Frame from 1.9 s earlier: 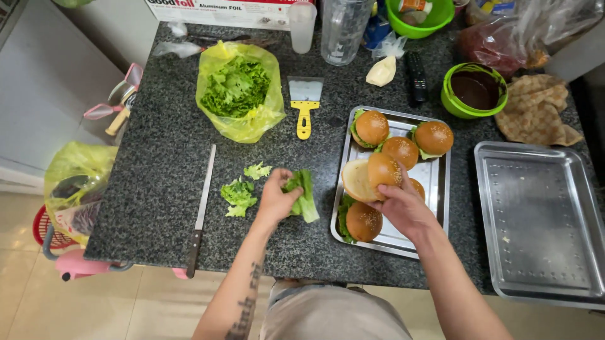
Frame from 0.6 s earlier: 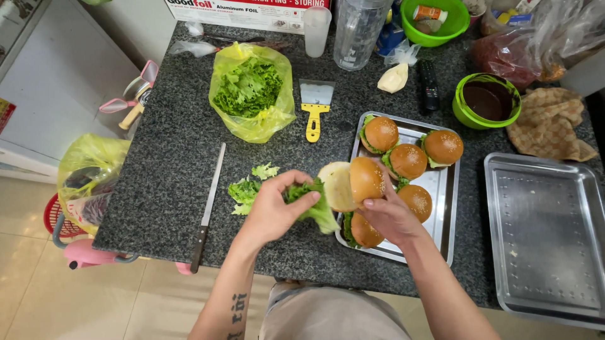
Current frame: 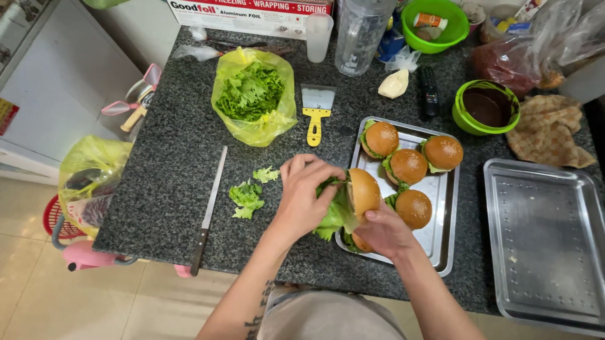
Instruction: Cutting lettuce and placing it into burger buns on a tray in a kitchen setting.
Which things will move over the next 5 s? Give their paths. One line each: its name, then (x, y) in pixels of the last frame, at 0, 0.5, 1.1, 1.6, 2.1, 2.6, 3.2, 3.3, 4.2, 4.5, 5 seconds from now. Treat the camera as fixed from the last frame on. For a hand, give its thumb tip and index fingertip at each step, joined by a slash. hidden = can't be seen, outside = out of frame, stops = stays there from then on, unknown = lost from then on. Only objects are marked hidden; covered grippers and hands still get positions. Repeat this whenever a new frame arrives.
sesame burger bun: (362, 192) (366, 189) (362, 191) (357, 193) (352, 188) (374, 184) stops
green lettuce leaf: (335, 210) (337, 194) (335, 182) (334, 189) (334, 177) (361, 170) (353, 180) stops
left hand: (337, 187)/(344, 179) (337, 180)/(328, 156) (344, 202)/(343, 186) (309, 198)/(303, 164) (363, 183)/(336, 156) (386, 176)/(356, 164) (356, 171)/(339, 159) (355, 179)/(340, 166) (223, 98)/(226, 93) (281, 120)/(276, 102) (209, 115)/(220, 108)
right hand: (366, 217)/(357, 184) (362, 207)/(363, 173) (357, 212)/(369, 166) (373, 195)/(370, 164) (377, 200)/(400, 166) (445, 210)/(455, 202) (439, 197)/(449, 186) (434, 191)/(445, 180) (271, 117)/(277, 97) (248, 59)/(261, 15) (286, 72)/(295, 74)

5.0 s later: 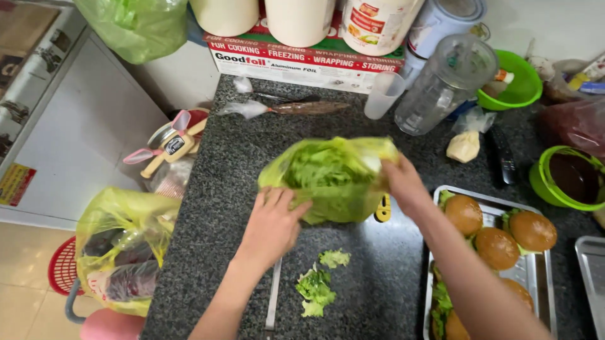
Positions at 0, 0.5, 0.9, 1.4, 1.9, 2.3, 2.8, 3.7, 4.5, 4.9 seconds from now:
yellow plastic bag of lettuce: (327, 179) (342, 178) (326, 182) (323, 178) (303, 185) (303, 189) (298, 190) (296, 196) (312, 193) (307, 194)
large lettuce leaf: hidden hidden hidden hidden hidden hidden hidden hidden (312, 215) (370, 253)
left hand: (297, 214)/(308, 204) (391, 235)/(392, 214) (348, 235)/(339, 228) (360, 234)/(358, 226) (331, 202)/(316, 188) (326, 208)/(303, 190) (327, 209)/(319, 202) (334, 212)/(331, 210) (308, 209)/(298, 194) (376, 299)/(392, 267)
right hand: (379, 159)/(380, 155) (384, 194)/(391, 198) (369, 203)/(370, 200) (361, 192)/(366, 187) (353, 214)/(351, 207) (357, 205)/(345, 206) (352, 207)/(341, 207) (351, 208)/(340, 207) (369, 197)/(385, 190) (396, 243)/(385, 246)

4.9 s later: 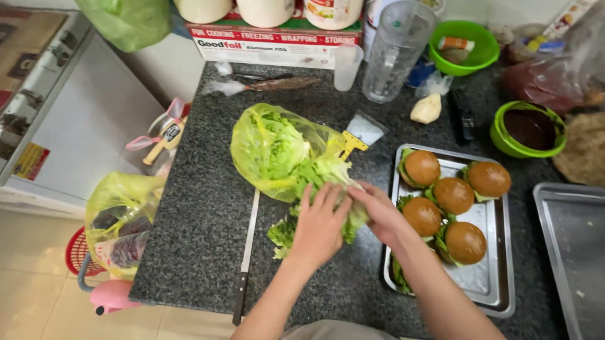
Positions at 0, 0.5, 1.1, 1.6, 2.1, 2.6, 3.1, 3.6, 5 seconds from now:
long knife with dark handle: (247, 255) (247, 255) (247, 255) (248, 266) (329, 290) (329, 283) (330, 280) (323, 314) (331, 291)
large lettuce leaf: (331, 189) (340, 231) (340, 245) (341, 244) (338, 247) (337, 246) (336, 244) (336, 247) (341, 260)
left hand: (336, 228)/(347, 196) (335, 223)/(318, 197) (313, 282)/(301, 276) (257, 307)/(244, 290) (331, 332)/(323, 335) (328, 323)/(321, 328) (324, 331)/(321, 322) outside (332, 332)/(322, 330)
right hand: (354, 180)/(348, 187) (353, 206)/(349, 202) (353, 249)/(354, 238) (348, 267)/(350, 253) (348, 267)/(346, 254) (343, 268)/(342, 254) (336, 271)/(337, 253) (339, 270)/(338, 254) (354, 291)/(347, 271)

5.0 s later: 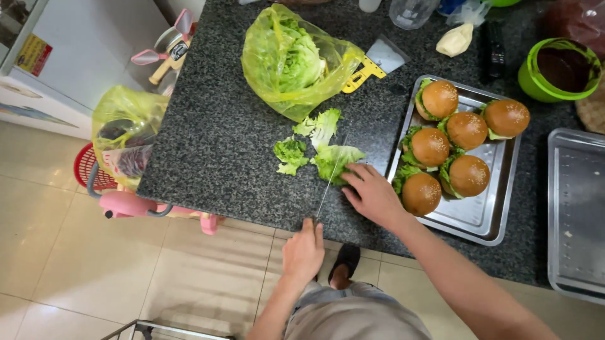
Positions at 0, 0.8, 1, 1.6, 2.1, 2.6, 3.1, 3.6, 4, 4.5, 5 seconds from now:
sesame burger bun: (439, 98) (439, 98) (439, 98) (439, 98) (439, 98) (439, 98) (439, 98) (439, 98) (439, 98) (435, 90) (431, 81)
long knife with dark handle: (323, 198) (328, 207) (329, 212) (328, 220) (327, 221) (292, 239) (234, 178) (237, 149) stops
large lettuce leaf: (337, 161) (334, 166) (334, 166) (333, 166) (333, 165) (325, 166) (318, 163) (337, 154) stops
small lettuce piece: (422, 96) (422, 96) (422, 96) (422, 96) (422, 96) (422, 96) (422, 96) (422, 96) (422, 96) (422, 96) (414, 80)
left hand: (319, 228)/(310, 228) (323, 236)/(314, 237) (325, 242)/(315, 241) (321, 251)/(312, 253) (319, 257)/(308, 256) (284, 266)/(275, 264) (240, 211)/(230, 206) (270, 180)/(257, 166) (358, 180)/(354, 168) (337, 179)/(332, 165) (350, 148)/(346, 134)
right hand: (345, 191)/(341, 172) (347, 182)/(349, 172) (347, 182)/(348, 170) (351, 181)/(349, 171) (346, 186)/(347, 175) (358, 184)/(359, 176) (317, 162)/(320, 139) (441, 159)/(452, 152) (454, 149)/(464, 141) (446, 93)/(471, 71) (422, 102)/(454, 62)

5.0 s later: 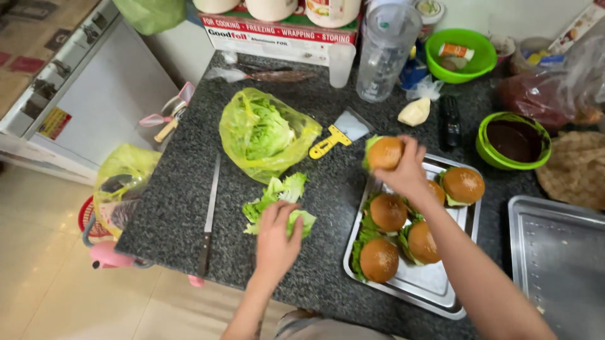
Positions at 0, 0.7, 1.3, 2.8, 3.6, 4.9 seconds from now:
sesame burger bun: (386, 154) (343, 186) (346, 191) (372, 196) (422, 192) (415, 195)
small round meat slice: hidden hidden (329, 193) (353, 195) (351, 199) (371, 173)
small lettuce piece: (370, 153) (322, 188) (323, 194) (351, 209) (403, 188) (399, 191)
left hand: (299, 219)/(295, 206) (313, 166)/(324, 174) (312, 184)/(321, 173) (347, 193)/(345, 197) (339, 196)/(339, 201) (359, 168)/(357, 170)
right hand: (377, 173)/(403, 139) (328, 202)/(351, 165) (339, 199)/(351, 168) (365, 206)/(381, 174) (419, 189)/(441, 177) (421, 196)/(430, 180)

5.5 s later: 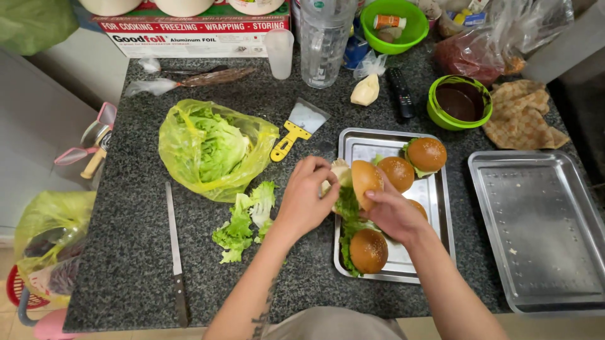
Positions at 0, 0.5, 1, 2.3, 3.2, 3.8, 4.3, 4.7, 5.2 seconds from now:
sesame burger bun: (363, 184) (349, 182) (348, 185) (348, 198) (405, 183) (429, 175) (410, 173) (403, 183) (395, 178)
large lettuce leaf: (264, 231) (264, 231) (264, 231) (319, 198) (382, 175) (402, 165) (386, 171) (380, 164) (375, 168)
small round meat slice: (338, 167) (338, 167) (338, 167) (338, 167) (338, 167) (337, 167) (376, 154) (383, 179) hidden
small lettuce piece: (346, 200) (230, 226) (226, 230) (232, 227) stops
left hand: (336, 189)/(332, 188) (235, 216)/(233, 216) (262, 236)/(249, 233) (311, 190)/(305, 168) (323, 181)/(327, 159) (332, 167)/(328, 172) (364, 154)/(361, 152) (380, 178)/(368, 184) (368, 160)/(349, 145)
right hand: (367, 198)/(366, 163) (360, 189)/(362, 161) (361, 193)/(362, 166) (353, 213)/(343, 191) (403, 188)/(412, 160) (430, 181)/(440, 161) (412, 178)/(420, 153) (402, 190)/(414, 160) (403, 176)/(416, 151)

